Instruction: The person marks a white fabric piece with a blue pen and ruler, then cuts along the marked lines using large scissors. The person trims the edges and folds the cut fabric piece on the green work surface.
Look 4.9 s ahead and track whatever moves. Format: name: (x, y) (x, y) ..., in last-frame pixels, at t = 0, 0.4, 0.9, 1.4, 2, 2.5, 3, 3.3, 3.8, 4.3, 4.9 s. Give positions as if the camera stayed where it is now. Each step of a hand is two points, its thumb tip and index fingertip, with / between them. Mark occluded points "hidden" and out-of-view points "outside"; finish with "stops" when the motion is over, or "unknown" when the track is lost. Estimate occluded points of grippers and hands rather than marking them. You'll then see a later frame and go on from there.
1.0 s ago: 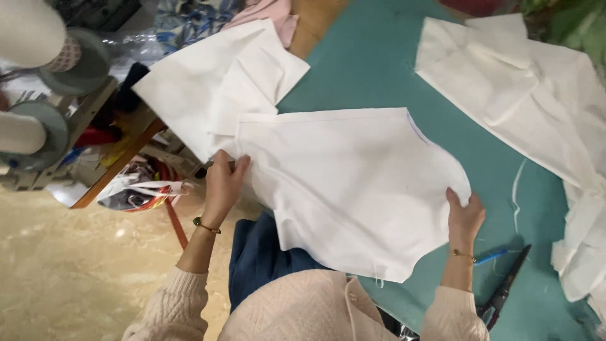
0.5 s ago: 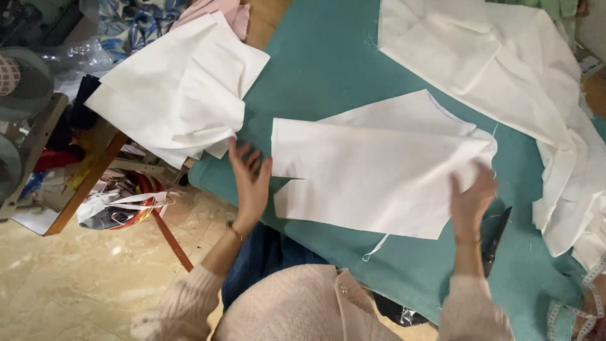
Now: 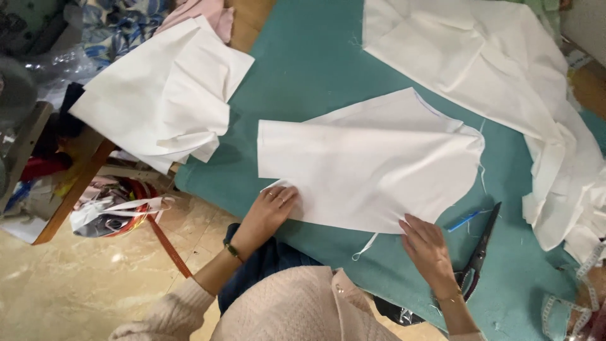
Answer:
white fabric sleeve piece: (369, 169) (368, 168) (370, 168) (373, 167) (361, 185) (353, 177) (363, 153) (358, 146) (375, 142) (375, 142) hidden
stack of white fabric bodice pieces: (166, 95) (166, 95) (166, 95) (166, 95) (166, 95) (166, 95) (166, 95) (166, 95) (218, 102) (315, 141) (354, 138)
left hand: (293, 215)/(300, 198) (297, 209)/(303, 203) (302, 203)/(311, 196) (307, 204)/(314, 197) (304, 217)/(304, 211) (268, 175)/(253, 155) (266, 139)/(264, 143) (210, 143)/(206, 102) (295, 128)/(283, 106) (332, 190)/(332, 174) (318, 192)/(315, 167)
right hand: (400, 239)/(399, 223) (412, 233)/(409, 225) (405, 233)/(404, 222) (401, 237)/(405, 216) (441, 209)/(435, 208) (405, 137)/(418, 123) (445, 143)/(459, 136) (439, 149)/(456, 132) (412, 164)/(409, 147) (418, 196)/(414, 196) (500, 158)/(505, 158)

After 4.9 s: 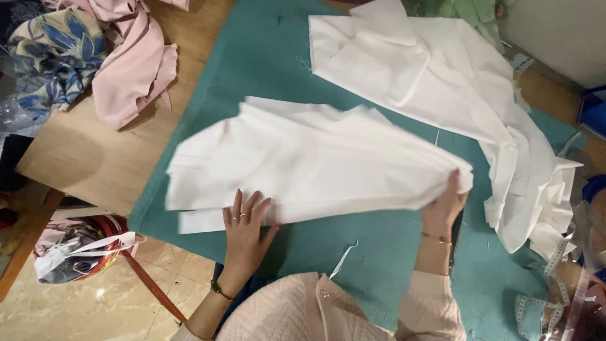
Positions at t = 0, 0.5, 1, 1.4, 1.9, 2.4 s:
stack of white fabric bodice pieces: (312, 163) (330, 156) stops
left hand: (278, 223)/(271, 200) (254, 200)/(263, 187) (259, 215)/(264, 194) (254, 201)/(260, 190) (247, 193)/(252, 182) (228, 176)/(244, 168)
right hand: (453, 171)/(459, 170) (382, 224)/(384, 197) (403, 209)/(394, 191) (402, 212)/(393, 193) (386, 216)/(384, 195) (424, 204)/(416, 185)

